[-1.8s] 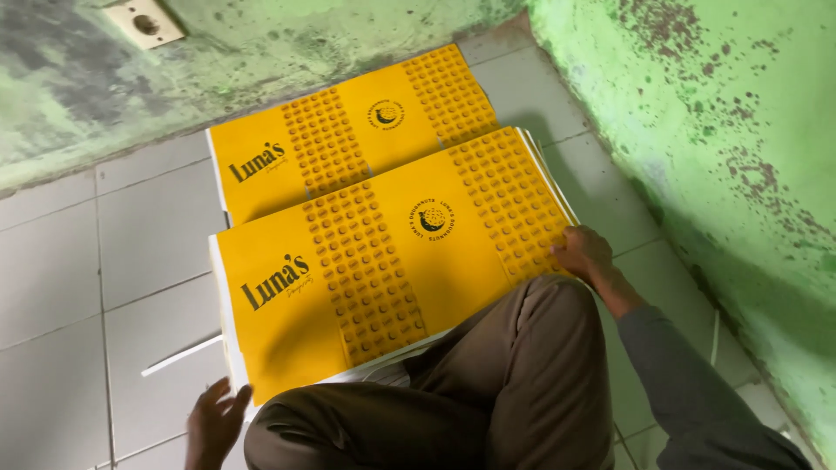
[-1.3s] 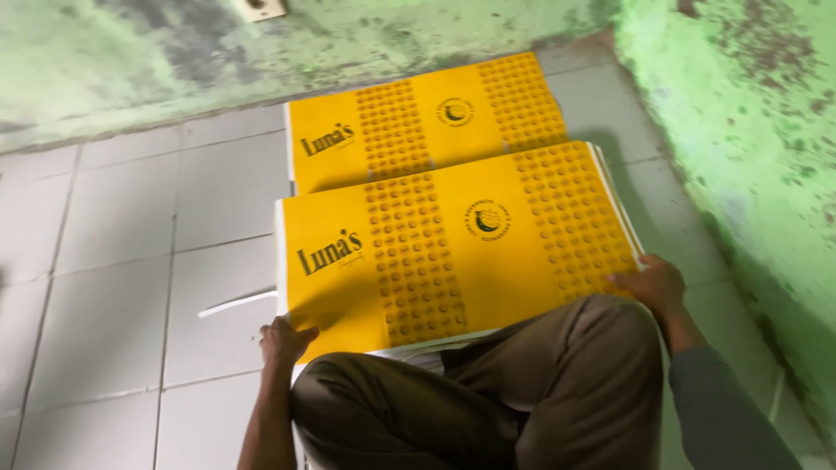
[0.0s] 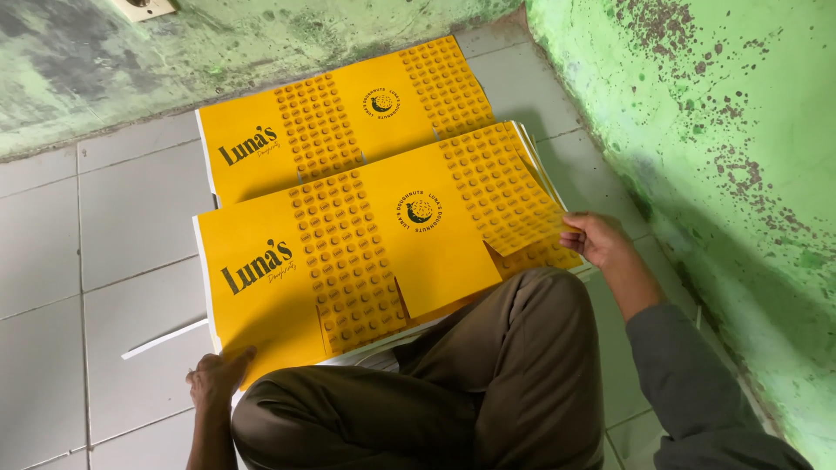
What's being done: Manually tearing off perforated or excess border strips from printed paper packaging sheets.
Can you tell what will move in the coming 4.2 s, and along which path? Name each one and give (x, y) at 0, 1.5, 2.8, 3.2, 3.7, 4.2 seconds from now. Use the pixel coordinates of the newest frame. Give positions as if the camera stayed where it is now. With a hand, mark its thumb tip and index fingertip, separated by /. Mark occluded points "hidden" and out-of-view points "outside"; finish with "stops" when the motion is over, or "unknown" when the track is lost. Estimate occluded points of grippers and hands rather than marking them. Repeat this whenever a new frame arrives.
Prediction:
yellow printed packaging sheet: (381, 239) (372, 183) (348, 125) stops
left hand: (253, 352)/(220, 368) (212, 281)/(209, 278) (219, 202)/(202, 202) (220, 207)/(201, 207) (214, 212)/(173, 226) (235, 276)/(224, 302)
right hand: (562, 218)/(562, 220) (540, 172)/(545, 162) (493, 116)/(501, 107) (490, 121)/(502, 110) (513, 130)/(536, 135) (521, 191)/(536, 209)

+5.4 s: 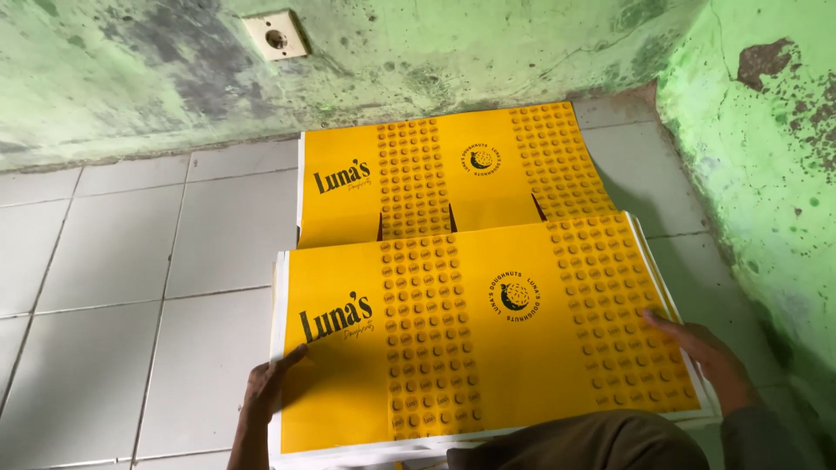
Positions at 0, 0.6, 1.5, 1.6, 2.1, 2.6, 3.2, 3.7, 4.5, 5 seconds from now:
left hand: (305, 349)/(305, 362) (307, 366)/(290, 376) (315, 375)/(275, 367) (316, 375)/(277, 362) (295, 270)/(272, 261) (312, 228)/(301, 220) (306, 229)/(298, 214) (320, 257)/(292, 231) (316, 228)/(293, 212) (333, 227)/(302, 212)
right hand: (640, 311)/(642, 321) (639, 337)/(639, 339) (640, 344)/(674, 326) (639, 342)/(667, 322) (610, 240)/(626, 228) (572, 192)/(593, 174) (563, 180)/(600, 161) (563, 224)/(587, 195) (553, 206)/(579, 179) (561, 216)/(579, 188)

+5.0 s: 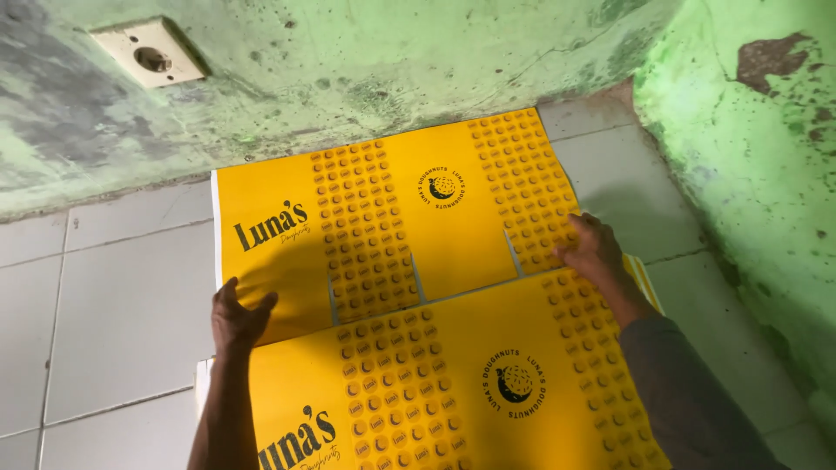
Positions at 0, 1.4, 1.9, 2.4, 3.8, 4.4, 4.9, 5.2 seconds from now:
yellow printed packaging sheet: (451, 392) (451, 392) (451, 392) (451, 392) (451, 392) (444, 428) (461, 443) (463, 456)
white paper border strip: hidden hidden hidden hidden hidden (709, 384) (758, 398) (753, 418)
left hand: (279, 296)/(236, 280) outside outside outside outside outside outside outside
right hand: (555, 251)/(572, 216) (662, 458)/(673, 440) outside/(726, 464) (688, 469)/(712, 437) (699, 460)/outside (739, 463)/(733, 454) (770, 458)/(759, 447) outside/(749, 457)

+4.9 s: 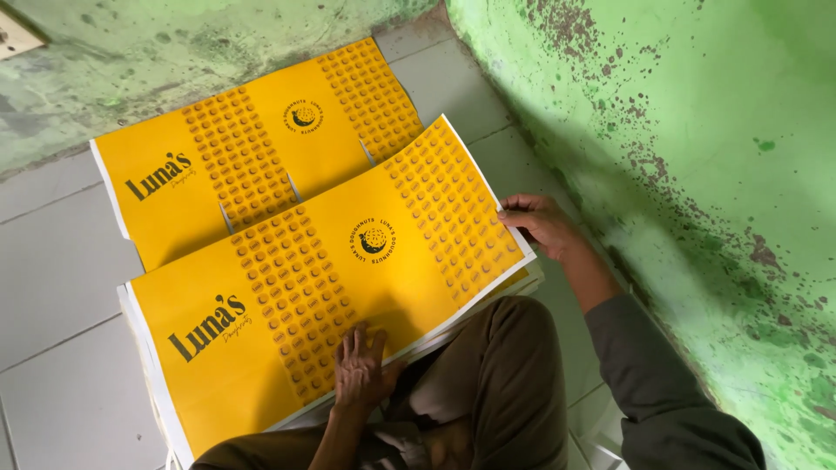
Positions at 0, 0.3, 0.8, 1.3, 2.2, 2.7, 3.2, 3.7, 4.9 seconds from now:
yellow printed packaging sheet: (333, 278) (333, 282) (336, 274) (337, 271) (311, 309) (315, 308) (313, 309) (314, 306) (320, 296)
white paper border strip: (489, 187) (477, 194) (493, 190) (482, 196) (435, 258) (445, 250) (454, 239) (452, 231) (482, 220)
left hand: (406, 362)/(384, 334) (469, 299)/(438, 278) (521, 283)/(509, 260) (423, 140)/(400, 112) (386, 237)/(373, 226) (386, 230)/(364, 209) (396, 219)/(371, 203) (400, 213)/(375, 198) (403, 200)/(381, 188)
right hand: (499, 219)/(497, 217) (490, 233)/(486, 221) (475, 172)/(481, 178) (457, 184)/(461, 180) (384, 197)/(394, 210) (396, 191)/(403, 198) (432, 211)/(429, 209) (444, 213)/(432, 185) (495, 231)/(503, 192)

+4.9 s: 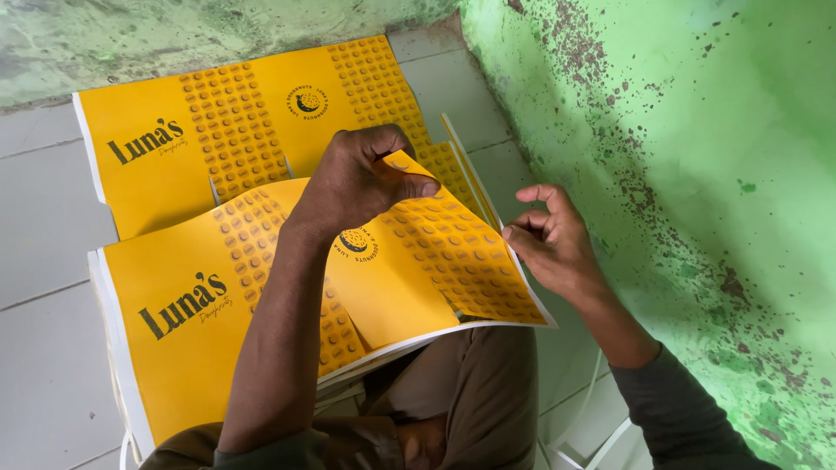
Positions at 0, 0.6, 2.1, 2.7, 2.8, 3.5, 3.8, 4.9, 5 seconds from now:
white paper border strip: (498, 222) (498, 224) (497, 246) (498, 245) (498, 248) (493, 227) (492, 228) stops
left hand: (435, 191)/(415, 176) (441, 184)/(417, 141) (506, 274)/(460, 209) (497, 262)/(483, 222) (490, 250)/(471, 237) (487, 252)/(490, 231) (486, 254)/(488, 240) (477, 248)/(477, 237) (478, 246)/(477, 234)
right hand: (509, 234)/(521, 198) (508, 233)/(522, 201) (504, 246)/(528, 218) (500, 244)/(528, 220) (500, 242)/(529, 220) (498, 235)/(526, 201) (498, 234)/(516, 201) (498, 248)/(515, 209) (502, 265)/(512, 219)

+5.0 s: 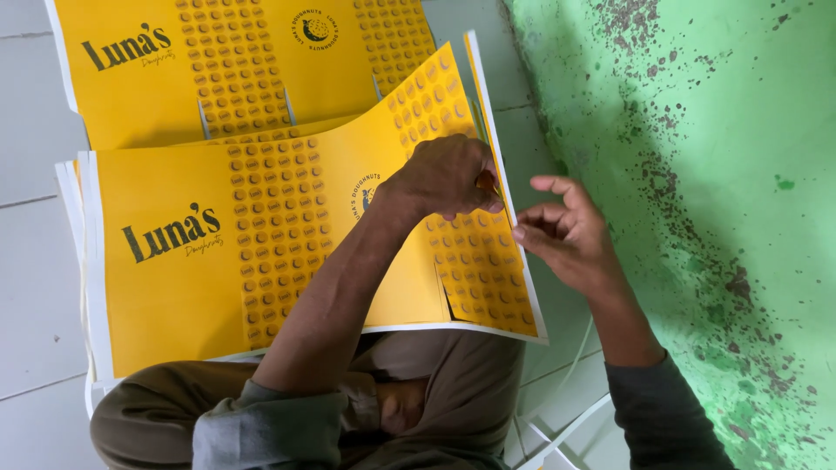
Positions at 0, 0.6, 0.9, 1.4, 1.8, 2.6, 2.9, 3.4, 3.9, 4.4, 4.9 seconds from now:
white paper border strip: (506, 193) (516, 212) (516, 224) (519, 226) (522, 225) (528, 218) (540, 223) (560, 232) (547, 254) (558, 239) (549, 246)
left hand: (495, 208)/(495, 195) (498, 209)/(484, 184) (500, 240)/(504, 214) (502, 246)/(491, 225) (505, 250)/(497, 224) (511, 244)/(503, 221) (512, 244)/(507, 221) (523, 268)/(518, 249) (526, 277)/(518, 262) (525, 273)/(518, 261) (527, 263)/(518, 250)
right hand: (517, 232)/(534, 184) (519, 237)/(537, 196) (514, 234)/(539, 189) (519, 238)/(545, 186) (521, 236)/(548, 191) (522, 250)/(553, 197) (536, 255)/(565, 209) (537, 260)/(571, 210) (542, 271)/(568, 221) (549, 268)/(578, 229) (544, 296)/(572, 254)

